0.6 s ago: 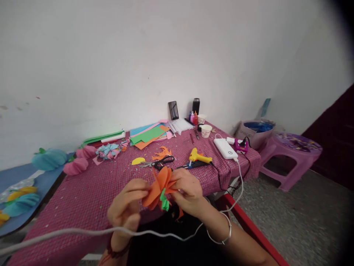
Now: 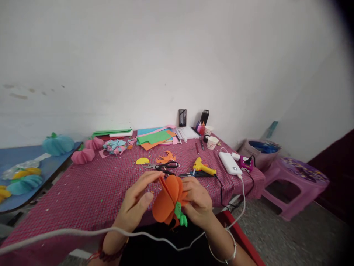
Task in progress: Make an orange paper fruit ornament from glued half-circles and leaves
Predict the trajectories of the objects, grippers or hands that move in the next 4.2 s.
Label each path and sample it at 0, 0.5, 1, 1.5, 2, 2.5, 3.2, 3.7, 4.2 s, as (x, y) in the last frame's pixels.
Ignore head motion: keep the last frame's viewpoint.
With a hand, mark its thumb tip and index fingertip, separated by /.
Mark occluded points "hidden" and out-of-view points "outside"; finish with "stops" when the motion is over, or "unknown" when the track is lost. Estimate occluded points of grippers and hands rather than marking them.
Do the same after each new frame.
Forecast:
orange paper fruit ornament with green leaves: (170, 200) (177, 187) (169, 188) (159, 184) (161, 188) (165, 188) (166, 194) (169, 189) (170, 200)
left hand: (153, 191)/(162, 175) (161, 192)/(161, 170) (158, 190)/(165, 191) (150, 185)/(152, 193) (150, 190)/(157, 192) (152, 192)/(158, 195) (161, 189)/(166, 194) (155, 190)/(162, 192) (162, 192)/(163, 199)
right hand: (181, 198)/(178, 205) (185, 187)/(183, 193) (178, 190)/(173, 195) (171, 185)/(166, 190) (172, 189)/(169, 192) (180, 186)/(175, 180) (170, 190)/(168, 195) (178, 187)/(174, 178) (173, 185)/(174, 193)

